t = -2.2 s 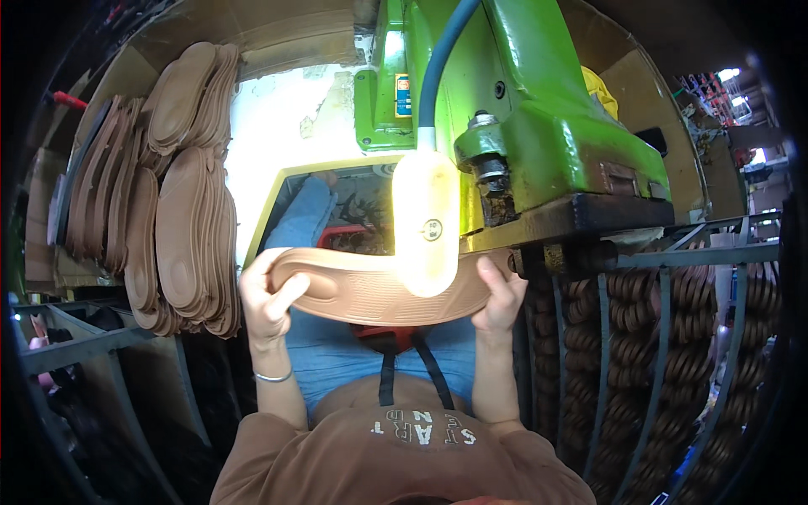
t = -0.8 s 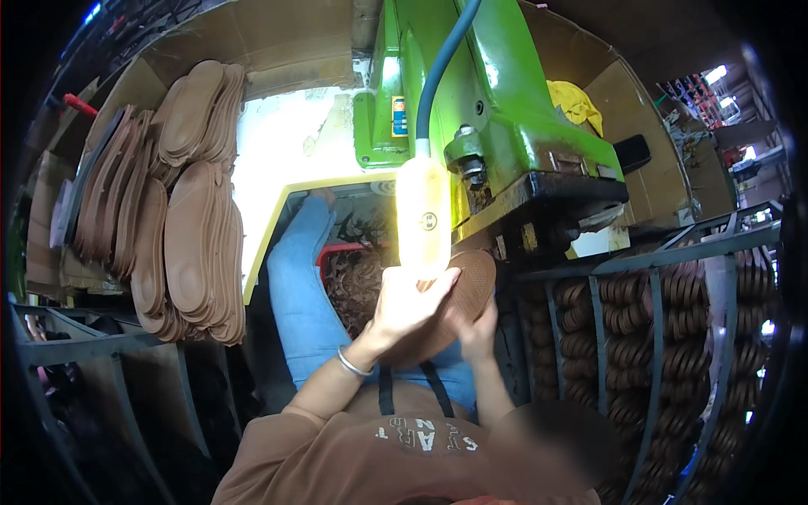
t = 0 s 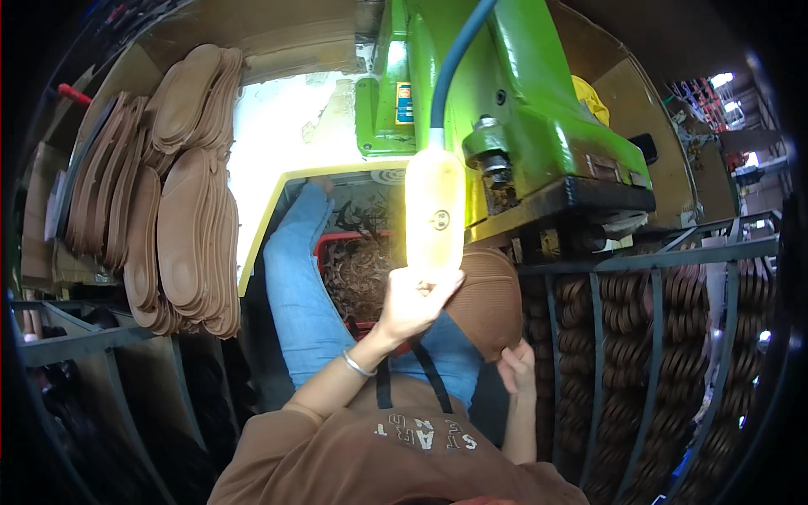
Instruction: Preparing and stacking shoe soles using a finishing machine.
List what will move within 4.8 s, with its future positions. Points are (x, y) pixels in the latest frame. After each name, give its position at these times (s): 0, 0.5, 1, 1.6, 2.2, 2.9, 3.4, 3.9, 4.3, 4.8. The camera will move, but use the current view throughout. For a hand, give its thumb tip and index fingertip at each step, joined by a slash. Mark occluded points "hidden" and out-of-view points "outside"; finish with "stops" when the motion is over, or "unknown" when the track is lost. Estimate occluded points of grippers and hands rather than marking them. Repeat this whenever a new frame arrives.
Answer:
brown shoe sole: (484, 300) (488, 294) (393, 290) (428, 304) (499, 290) (410, 293) (469, 314) (441, 318) (530, 176) (501, 118)
left hand: (451, 281)/(448, 264) (430, 282)/(425, 265) (322, 288)/(321, 273) (421, 351)/(416, 338) (450, 267)/(445, 256) (370, 297)/(362, 271) (466, 264)/(461, 268) (294, 273)/(292, 247) (187, 266)/(158, 261) (188, 270)/(157, 268)
right hand: (508, 348)/(507, 328) (560, 302)/(552, 296) (494, 261)/(490, 249) (440, 267)/(449, 254) (571, 306)/(566, 299) (478, 301)/(474, 287) (469, 370)/(459, 363) (515, 334)/(513, 324) (528, 230)/(521, 214) (495, 158)/(484, 160)

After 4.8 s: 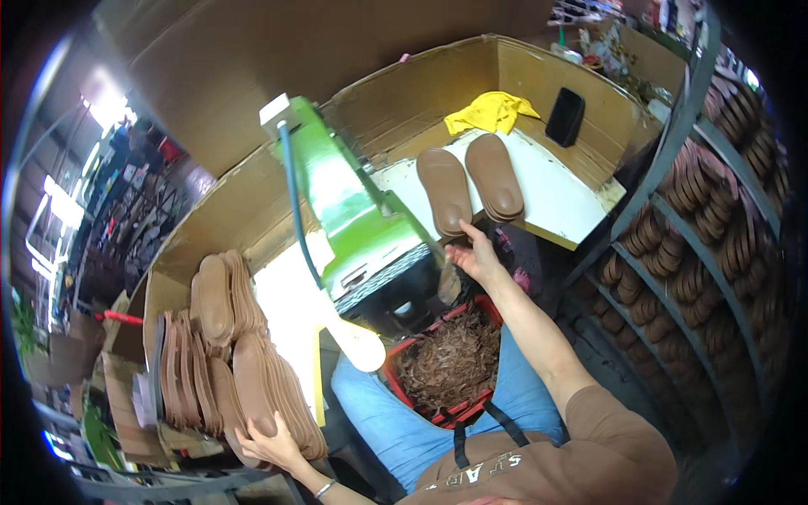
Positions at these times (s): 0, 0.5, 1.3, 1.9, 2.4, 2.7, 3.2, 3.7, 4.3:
brown shoe sole: (254, 389) (309, 421) (478, 388) (503, 356) (456, 356) (424, 386) (458, 373) (506, 348) (436, 366)
left hand: (275, 418)/(250, 423) (312, 442)/(274, 428) (474, 365)/(470, 349) (454, 350)/(448, 338) (401, 376)/(396, 365) (374, 413)/(374, 404) (444, 352)/(437, 338) (459, 359)/(448, 341) (382, 378)/(377, 365)
right hand: (461, 226)/(456, 232) (470, 299)/(453, 303) (483, 428)/(477, 408) (559, 370)/(559, 354) (523, 298)/(520, 280) (480, 328)/(475, 300) (456, 362)/(458, 342) (577, 329)/(577, 321) (509, 296)/(502, 275)

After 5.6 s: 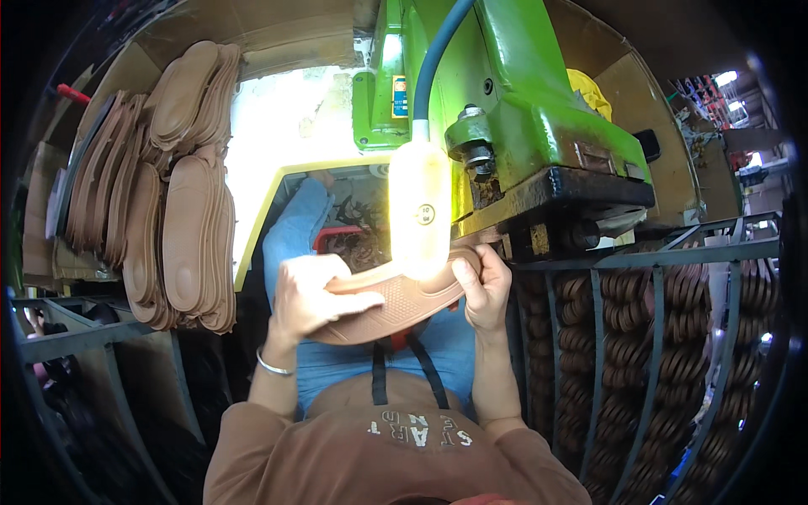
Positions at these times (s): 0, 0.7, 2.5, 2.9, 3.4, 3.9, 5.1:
brown shoe sole: (391, 303) (431, 296) (405, 275) (357, 295) (571, 209) (519, 117) hidden
brown shoe sole: (187, 232) (187, 232) (187, 232) (187, 232) (186, 219) (199, 231) (485, 307)
left hand: (378, 298)/(345, 290) (445, 283)/(438, 255) (427, 259)/(402, 238) (349, 274)/(311, 275) (204, 278)/(174, 268) (194, 289)/(161, 274) (445, 284)/(442, 266)
right hand: (461, 260)/(458, 252) (468, 265)/(474, 256) (504, 275)/(500, 264) (430, 271)/(429, 257) (602, 277)/(604, 260) (493, 211)/(508, 196) (538, 332)/(544, 317)

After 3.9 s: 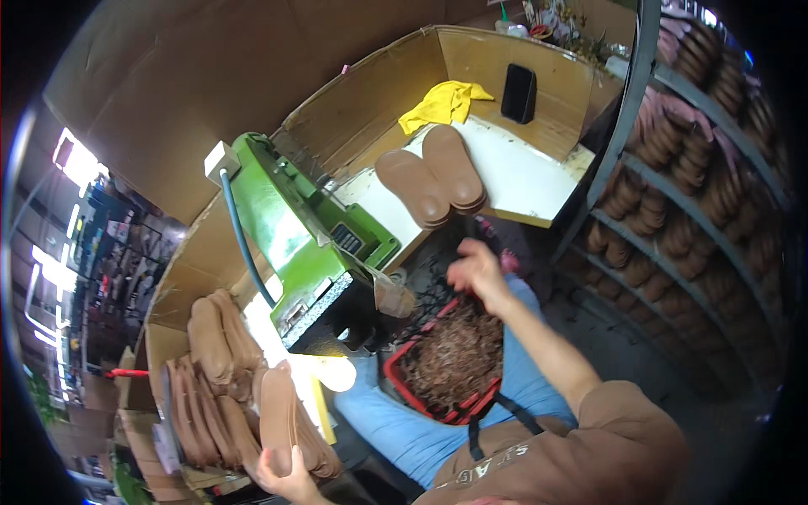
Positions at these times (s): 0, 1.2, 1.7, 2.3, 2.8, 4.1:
brown shoe sole: (278, 417) (478, 348) (426, 349) (387, 390) (386, 389) (462, 351)
left hand: (297, 453)/(269, 453) (443, 354)/(436, 342) (401, 369)/(393, 356) (367, 426)/(357, 419) (354, 408)/(347, 396) (423, 358)/(419, 348)
right hand: (456, 267)/(463, 243) (559, 322)/(560, 304) (498, 258)/(486, 242) (440, 331)/(433, 303) (454, 313)/(452, 291) (548, 333)/(544, 322)

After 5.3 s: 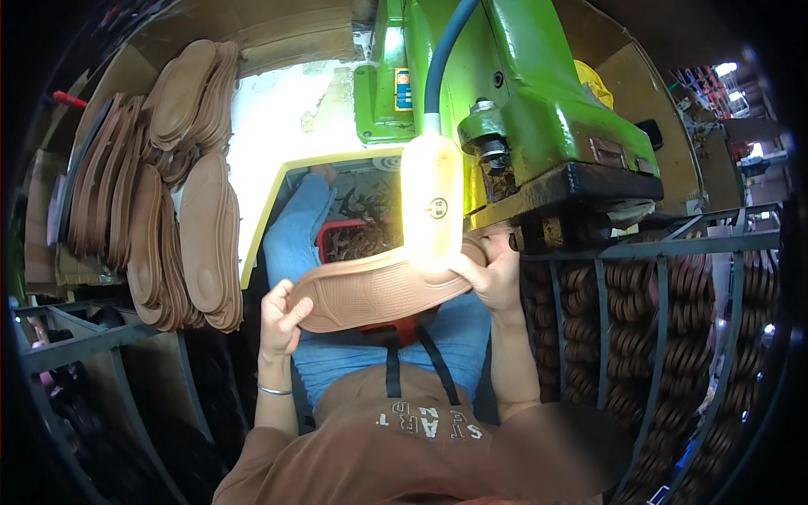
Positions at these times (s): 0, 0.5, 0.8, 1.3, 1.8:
brown shoe sole: (385, 290) (410, 287) (469, 304) (479, 309) (424, 274)
left hand: (311, 299)/(306, 294) (349, 290)/(347, 270) (461, 273)/(459, 250) (463, 263)/(462, 260) (356, 270)/(350, 248)
right hand: (444, 256)/(456, 226) (484, 283)/(488, 267) (457, 357)/(448, 352) (486, 378)/(476, 365) (519, 256)/(519, 241)

